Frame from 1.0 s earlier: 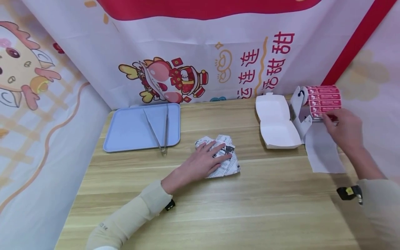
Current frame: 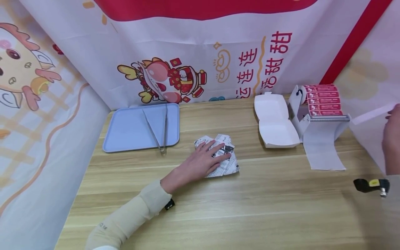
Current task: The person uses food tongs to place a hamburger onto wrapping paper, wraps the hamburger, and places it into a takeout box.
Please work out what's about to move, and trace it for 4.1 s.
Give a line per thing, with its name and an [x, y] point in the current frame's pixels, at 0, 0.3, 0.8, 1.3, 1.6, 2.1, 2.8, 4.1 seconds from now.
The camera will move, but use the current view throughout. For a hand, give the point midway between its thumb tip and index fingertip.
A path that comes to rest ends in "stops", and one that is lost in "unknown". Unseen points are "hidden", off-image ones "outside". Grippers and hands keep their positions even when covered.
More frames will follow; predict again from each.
red sticker label: [373, 114] [345, 117] [271, 131] [236, 135] [233, 140] [231, 147] [232, 153] [234, 157]
right hand: [387, 109] [359, 103] [273, 120] [240, 129] [234, 136] [232, 144] [227, 151] [225, 153]

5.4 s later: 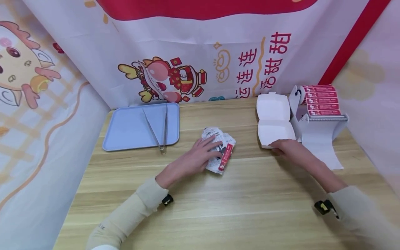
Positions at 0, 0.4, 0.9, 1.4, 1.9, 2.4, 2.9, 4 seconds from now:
hamburger wrapped in newsprint-pattern paper: [216, 150] [215, 148] [214, 147] [207, 149] [206, 148] [207, 146] stops
white and red clamshell takeout box: [275, 123] [267, 128] [263, 135] [256, 136] [256, 137] [253, 138] [253, 138] [245, 138]
red sticker label: [226, 157] [218, 160] [220, 158] [208, 160] [204, 161] [202, 158] [205, 159] [208, 156]
left hand: [213, 158] [211, 155] [220, 152] [210, 154] [201, 142] [195, 136] stops
right hand: [268, 149] [265, 156] [261, 166] [253, 163] [268, 144] [267, 148] [266, 147] [258, 147]

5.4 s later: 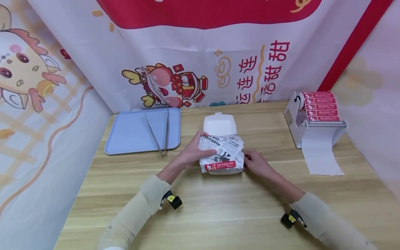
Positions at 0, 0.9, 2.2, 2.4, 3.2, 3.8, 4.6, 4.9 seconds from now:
red sticker label: [221, 165] [223, 165] [223, 171] [225, 173] [224, 165] stops
left hand: [210, 143] [212, 146] [221, 155] [222, 154] unknown
right hand: [236, 155] [240, 148] [224, 156] [226, 153] [234, 139] [233, 141] [234, 146] [234, 123]

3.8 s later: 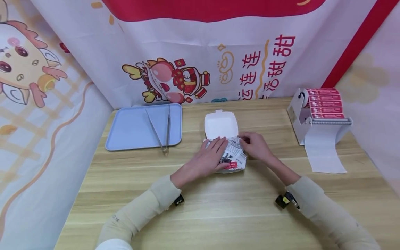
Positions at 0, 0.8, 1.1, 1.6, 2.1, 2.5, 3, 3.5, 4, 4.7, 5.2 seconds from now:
white and red clamshell takeout box: [223, 137] [223, 137] [223, 137] [223, 137] [223, 137] [224, 142] [225, 148] [224, 149] stops
right hand: [235, 138] [235, 143] [236, 120] [224, 111] [222, 112] [222, 127] [223, 143] [223, 148] [219, 156] [215, 155] [213, 155]

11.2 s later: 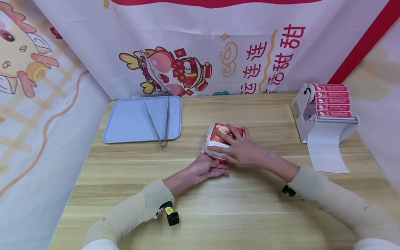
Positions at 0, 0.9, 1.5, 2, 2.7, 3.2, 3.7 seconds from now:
left hand: [219, 158] [216, 158] [219, 158] [220, 159] [221, 155] [218, 159] [199, 152]
right hand: [211, 153] [212, 153] [212, 149] [212, 153] [211, 153] [213, 151] [221, 152]

